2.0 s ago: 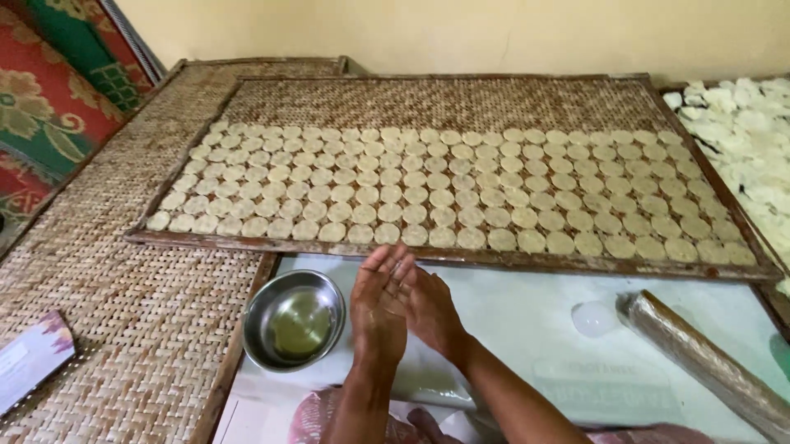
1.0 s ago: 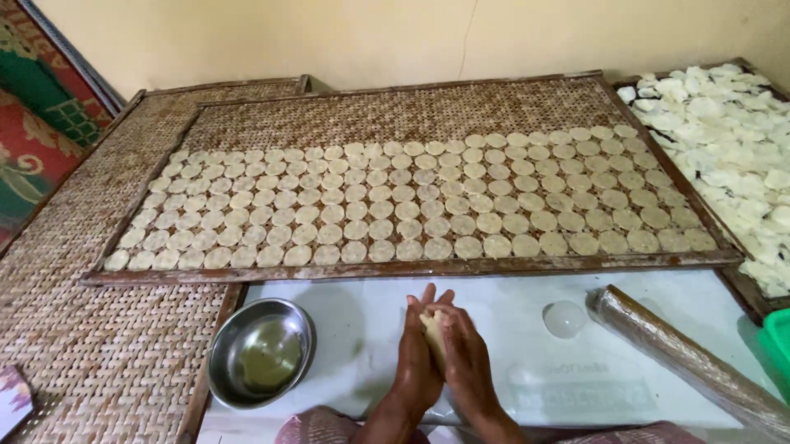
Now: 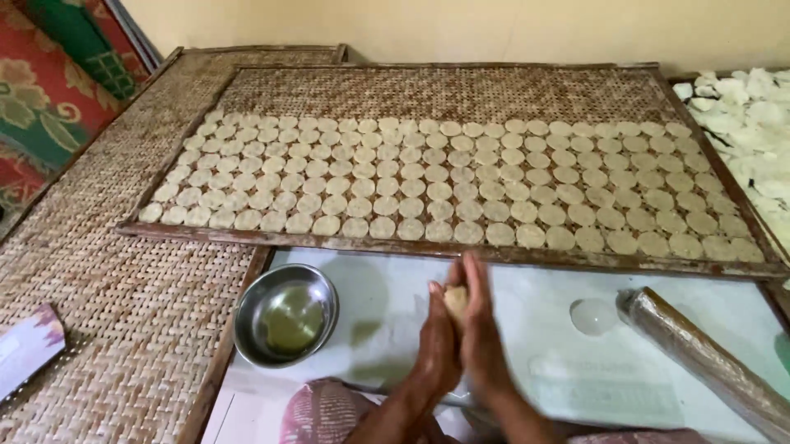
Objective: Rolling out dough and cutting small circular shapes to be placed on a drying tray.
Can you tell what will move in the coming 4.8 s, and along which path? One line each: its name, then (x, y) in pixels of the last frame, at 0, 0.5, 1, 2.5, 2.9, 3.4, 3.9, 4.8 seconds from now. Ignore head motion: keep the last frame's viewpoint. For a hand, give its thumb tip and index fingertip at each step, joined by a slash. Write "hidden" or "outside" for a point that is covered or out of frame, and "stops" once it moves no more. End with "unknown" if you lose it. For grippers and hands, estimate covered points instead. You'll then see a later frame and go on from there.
pale yellow piece of dough: (456, 303) (485, 330) (484, 323) (482, 365) (470, 359) (486, 349) (502, 339) hidden
plastic-wrapped wooden rolling pin: (711, 363) (711, 363) (711, 363) (711, 363) (711, 363) (711, 363) (719, 342) (561, 347)
small translucent plastic cutter cup: (592, 316) (592, 316) (592, 316) (592, 316) (583, 304) (707, 314) stops
left hand: (441, 286)/(470, 271) (446, 286)/(468, 275) (473, 294)/(485, 281) (478, 312)/(499, 325) (479, 331)/(488, 313) (492, 352)/(484, 313) (496, 356)/(509, 312) (491, 309)/(490, 267)
right hand: (467, 304)/(474, 256) (502, 296)/(498, 278) (515, 314)/(506, 280) (537, 286)/(539, 256) (571, 329)/(566, 291) (696, 314)/(715, 296) (732, 368)/(752, 328) (532, 378)/(514, 325)

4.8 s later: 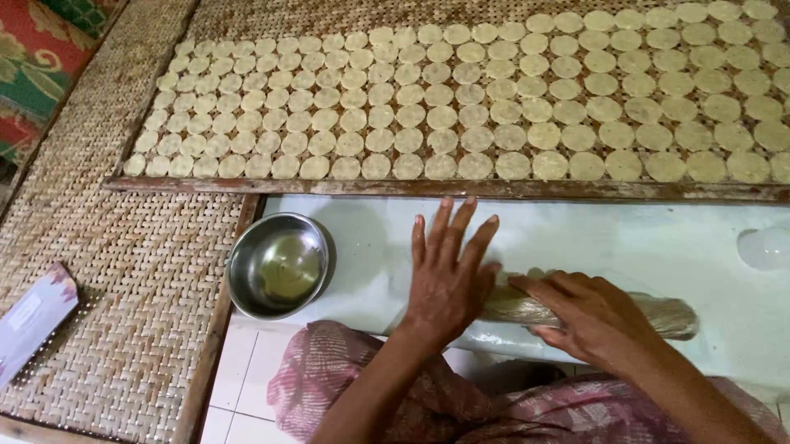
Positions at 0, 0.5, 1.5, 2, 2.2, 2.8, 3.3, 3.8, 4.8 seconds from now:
plastic-wrapped wooden rolling pin: (570, 308) (544, 255) (535, 253) (546, 280) (547, 292) (515, 271) (510, 259) (504, 264) (483, 210)
left hand: (493, 263)/(489, 219) (505, 248)/(494, 196) (481, 246)/(478, 195) (487, 272)/(471, 238) (491, 281)/(479, 246) (494, 303)/(491, 269) (501, 295)/(482, 257) (480, 256)/(498, 225) (488, 220)/(478, 173)
right hand: (538, 330)/(521, 276) (525, 279)/(518, 227) (527, 251)/(531, 206) (526, 280)/(549, 234) (526, 292)/(546, 241) (538, 310)/(551, 255) (544, 310)/(540, 259) (562, 292)/(571, 240) (525, 218)/(532, 170)

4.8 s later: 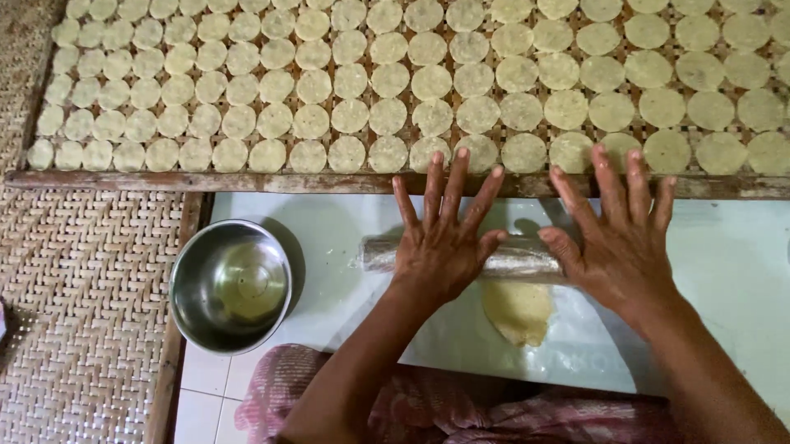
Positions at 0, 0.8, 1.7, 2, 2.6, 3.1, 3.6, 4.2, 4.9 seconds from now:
plastic-wrapped wooden rolling pin: (504, 259) (502, 282) (503, 304) (504, 322) (501, 341) (498, 302) (494, 244) (496, 305) (499, 336)
left hand: (504, 232)/(494, 172) (508, 286)/(479, 225) (475, 268)/(464, 210) (476, 295)/(463, 239) (478, 332)/(462, 282) (472, 270)/(463, 209) (463, 186)/(471, 125) (481, 292)/(454, 237) (467, 355)/(462, 301)
right hand: (552, 238)/(565, 168) (554, 275)/(560, 220) (559, 267)/(568, 212) (565, 296)/(569, 245) (576, 329)/(597, 283) (573, 265)/(577, 217) (569, 182)/(582, 130) (548, 294)/(565, 239) (553, 384)/(564, 321)

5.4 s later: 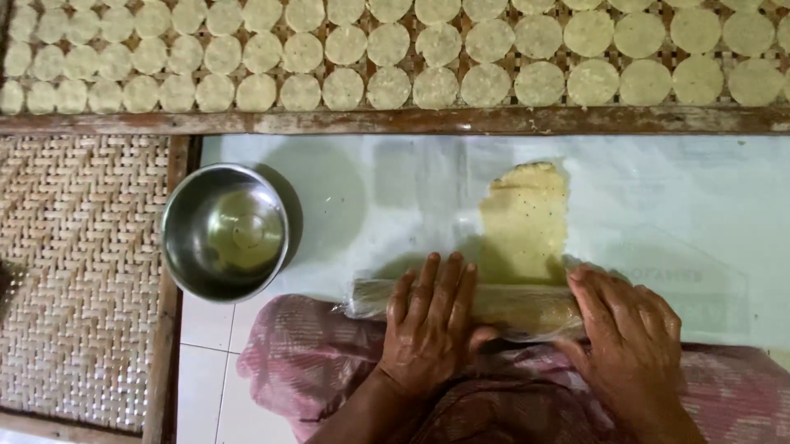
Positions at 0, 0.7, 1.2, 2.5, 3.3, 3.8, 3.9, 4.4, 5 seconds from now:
plastic-wrapped wooden rolling pin: (496, 308) (503, 242) (502, 234) (504, 308) (502, 302) (506, 212) (503, 199) (507, 181) (505, 204)
left hand: (497, 331)/(470, 267) (485, 205)/(480, 143) (486, 189)/(480, 121) (492, 320)/(468, 260) (497, 331)/(472, 268) (514, 186)/(497, 120) (513, 160)/(503, 97) (531, 109)/(526, 49) (517, 193)/(490, 126)
right hand: (550, 342)/(575, 275) (569, 214)/(581, 147) (569, 195)/(578, 128) (583, 328)/(611, 268) (569, 343)/(615, 275) (569, 178)/(589, 113) (570, 154)/(589, 91) (570, 112)/(595, 44) (552, 205)/(574, 126)

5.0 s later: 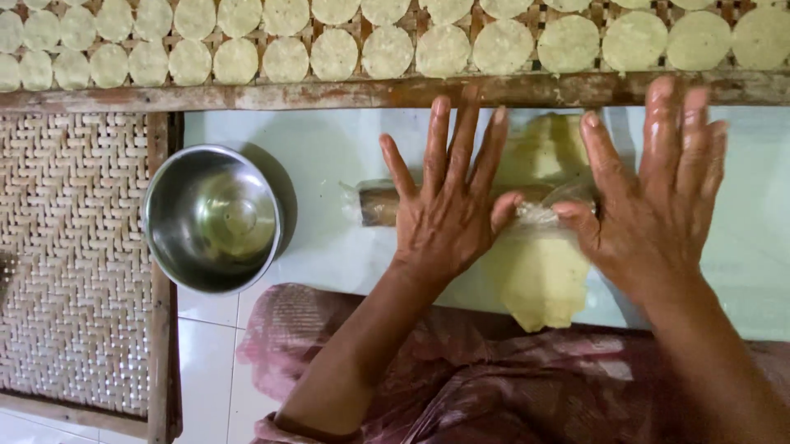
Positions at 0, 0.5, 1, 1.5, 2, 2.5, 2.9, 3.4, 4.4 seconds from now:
plastic-wrapped wooden rolling pin: (511, 207) (512, 266) (506, 283) (509, 304) (508, 309) (509, 265) (518, 221) (513, 299) (510, 245)
left hand: (525, 195)/(497, 119) (533, 196)/(500, 113) (500, 228)/(486, 160) (486, 275)/(472, 213) (487, 293)/(476, 231) (486, 223)/(486, 155) (477, 111)/(494, 40) (501, 297)/(470, 232) (506, 243)/(483, 165)
right hand: (564, 212)/(596, 116) (617, 231)/(630, 139) (597, 239)/(610, 174) (608, 279)/(610, 223) (611, 299)/(620, 247) (609, 223)/(620, 157) (614, 138)/(636, 57) (570, 317)/(585, 253) (587, 245)/(607, 179)

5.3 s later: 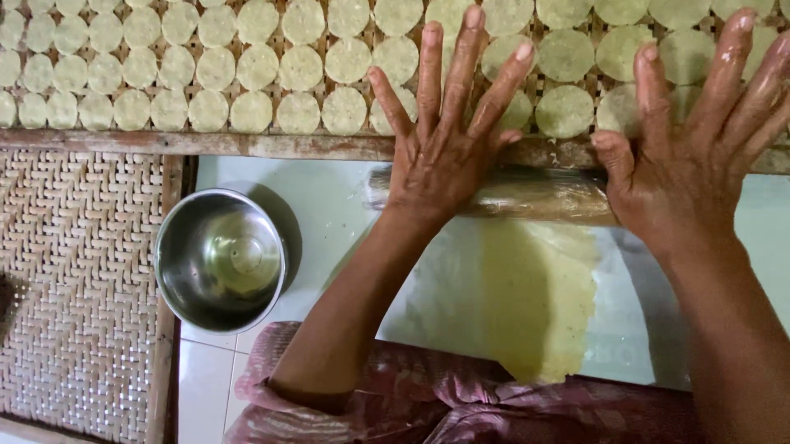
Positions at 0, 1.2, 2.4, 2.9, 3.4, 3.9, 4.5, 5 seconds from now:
plastic-wrapped wooden rolling pin: (528, 196) (529, 289) (540, 363) (527, 368) (538, 392) outside outside outside
left hand: (522, 134)/(528, 61) (529, 277)/(495, 200) (509, 327)/(477, 265) (493, 379)/(478, 327) (484, 416)/(476, 366) outside (489, 385)/(487, 353) (418, 302)/(442, 296)
right hand: (603, 139)/(643, 52) (611, 293)/(639, 203) (634, 382)/(644, 303) (612, 397)/(615, 349) (646, 385)/(680, 377) outside outside outside

